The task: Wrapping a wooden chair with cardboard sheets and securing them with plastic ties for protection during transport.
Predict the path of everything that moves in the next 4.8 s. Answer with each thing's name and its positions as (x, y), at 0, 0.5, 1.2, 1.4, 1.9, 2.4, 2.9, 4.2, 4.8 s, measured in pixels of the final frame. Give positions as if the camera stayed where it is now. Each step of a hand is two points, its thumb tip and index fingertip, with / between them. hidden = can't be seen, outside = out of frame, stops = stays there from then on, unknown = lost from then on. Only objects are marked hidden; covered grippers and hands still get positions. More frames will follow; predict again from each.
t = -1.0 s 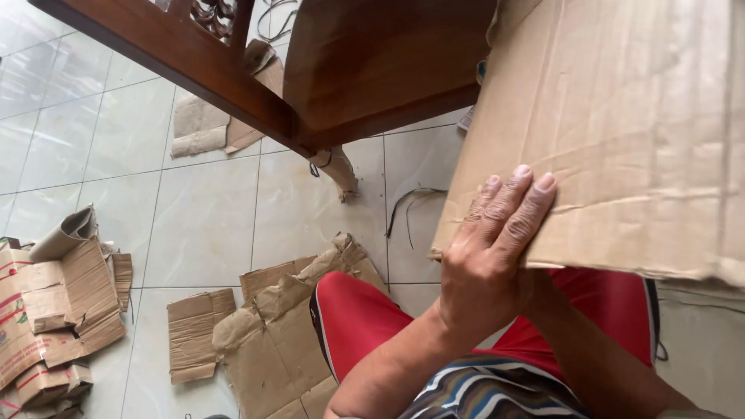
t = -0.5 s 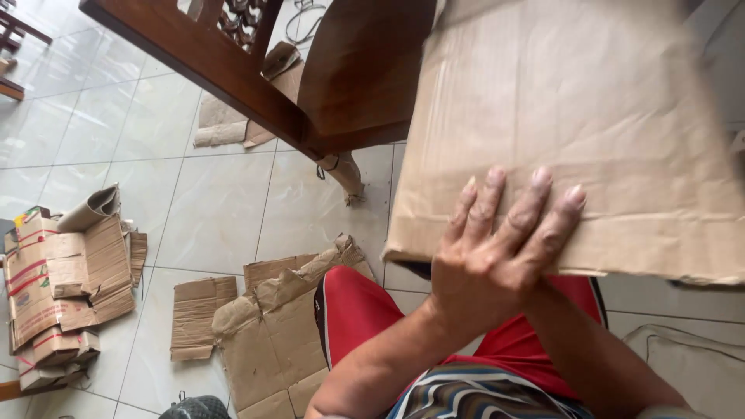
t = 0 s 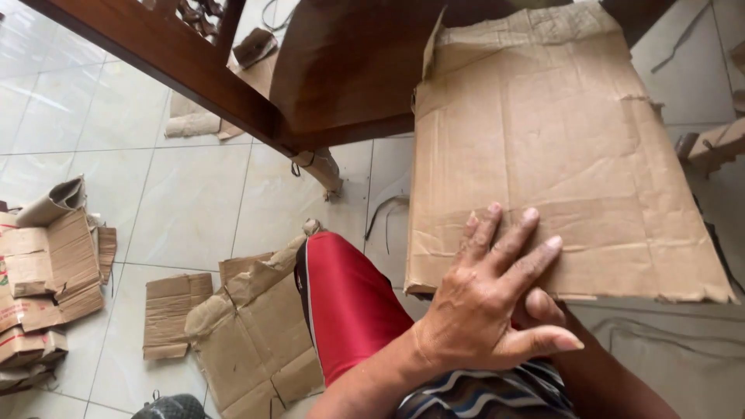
large notched brown cardboard sheet: (553, 157) (528, 112) (431, 68) (422, 49) (418, 38) (417, 51) (394, 40) (427, 33) (426, 15)
left hand: (571, 343)/(547, 239) (377, 256)/(370, 229) (350, 163)/(369, 142) (355, 137)/(374, 113) (352, 119)/(362, 93) (333, 126)/(342, 103) (324, 102)/(329, 80) (346, 97)/(351, 75) (358, 96)/(361, 74)
right hand: (516, 259)/(492, 236) (543, 220)/(506, 219) (474, 130)/(484, 119) (485, 86)/(480, 94) (470, 100)/(468, 101) (445, 138)/(425, 142) (441, 132)/(417, 137) (497, 92)/(462, 111) (499, 55)/(478, 70)

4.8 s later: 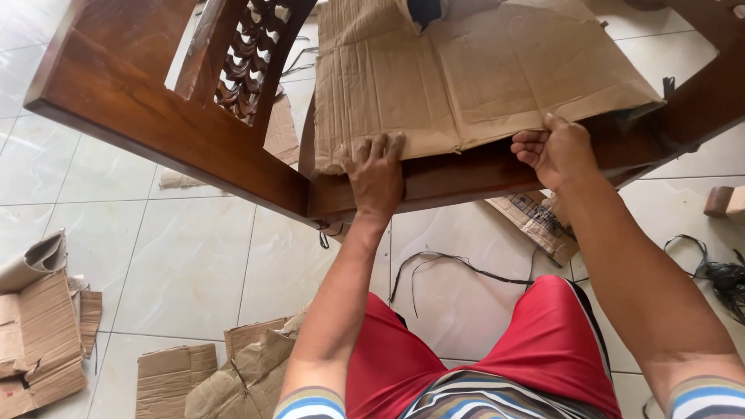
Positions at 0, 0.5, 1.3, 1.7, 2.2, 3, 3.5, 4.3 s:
large notched brown cardboard sheet: (471, 76) (461, 60) (468, 62) (464, 63) (464, 58) (457, 52) (447, 46) (446, 44)
left hand: (395, 159)/(400, 137) (389, 135)/(395, 107) (400, 150)/(407, 142) (406, 157)/(412, 146) (413, 155)/(416, 150) (399, 133)/(401, 129) (397, 128)/(398, 125) (397, 121)/(399, 116)
right hand: (548, 115)/(525, 130) (532, 98)/(511, 106) (520, 105)/(496, 137) (495, 117)/(486, 161) (406, 67)/(417, 25) (409, 25)/outside (392, 23)/outside (387, 26)/outside

